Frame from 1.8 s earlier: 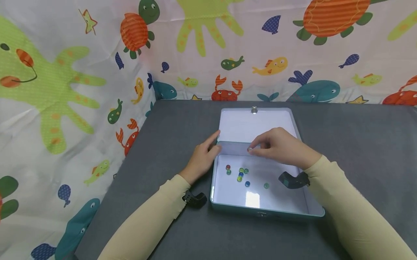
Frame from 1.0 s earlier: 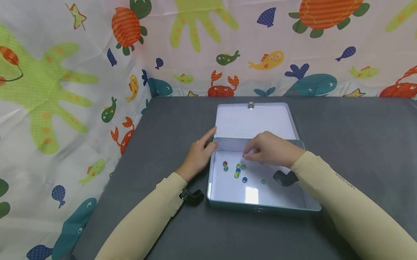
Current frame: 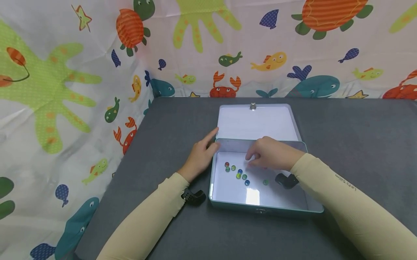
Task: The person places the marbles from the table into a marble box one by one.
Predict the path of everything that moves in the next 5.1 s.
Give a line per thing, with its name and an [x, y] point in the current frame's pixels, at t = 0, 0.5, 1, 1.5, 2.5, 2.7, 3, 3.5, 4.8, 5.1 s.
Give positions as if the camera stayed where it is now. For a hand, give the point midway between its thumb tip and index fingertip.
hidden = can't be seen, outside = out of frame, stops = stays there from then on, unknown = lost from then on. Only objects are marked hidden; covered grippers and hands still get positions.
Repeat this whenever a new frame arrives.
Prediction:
reddish-brown glass marble: [255, 173] [265, 184] [275, 197] stops
right hand: [249, 164] [249, 162] [250, 159] [250, 153] [268, 150] [273, 150] [280, 149] [293, 149] [318, 155] [322, 159]

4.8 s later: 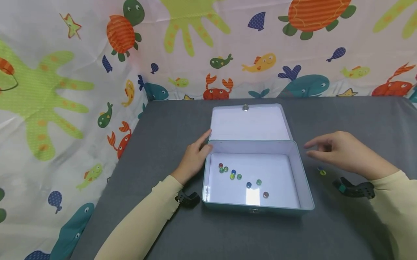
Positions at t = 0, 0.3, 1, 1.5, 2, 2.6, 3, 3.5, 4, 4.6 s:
blue glass marble: [320, 168] [320, 168] [320, 168] [319, 167] [320, 166] [321, 157] [319, 150] [316, 143] [305, 143] [289, 140]
right hand: [308, 153] [313, 157] [322, 164] [319, 168] [319, 167] [321, 158] [319, 153] [315, 146] [306, 146] [292, 143]

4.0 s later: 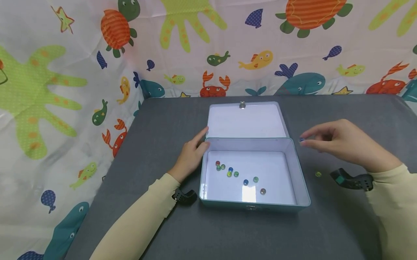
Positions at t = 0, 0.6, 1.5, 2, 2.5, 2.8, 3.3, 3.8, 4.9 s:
blue glass marble: [302, 140] [286, 137] [263, 139] [247, 137] [238, 141] [234, 145] [232, 152] [233, 158] [238, 170]
right hand: [303, 143] [289, 141] [265, 142] [250, 140] [240, 144] [236, 148] [233, 154] [235, 161] [235, 161]

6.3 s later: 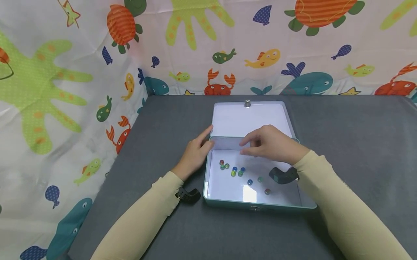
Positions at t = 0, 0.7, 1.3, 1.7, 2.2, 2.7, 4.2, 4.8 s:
right hand: [243, 150] [252, 146] [265, 146] [270, 147] [280, 149] [293, 152] [324, 174] [325, 176]

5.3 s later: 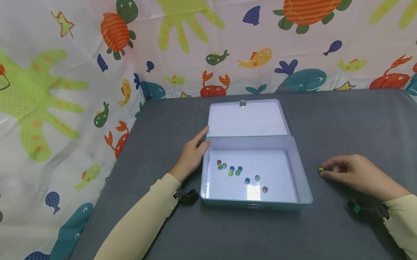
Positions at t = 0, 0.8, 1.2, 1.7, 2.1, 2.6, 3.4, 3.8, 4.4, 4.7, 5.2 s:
yellow-green glass marble: [321, 170] [312, 155] [306, 145] [297, 134] [289, 131] [274, 131] [248, 136] [243, 140] [240, 148] [240, 153] [241, 164]
right hand: [320, 171] [313, 157] [307, 149] [299, 138] [291, 135] [276, 135] [249, 141] [243, 145] [242, 152] [242, 156] [243, 159]

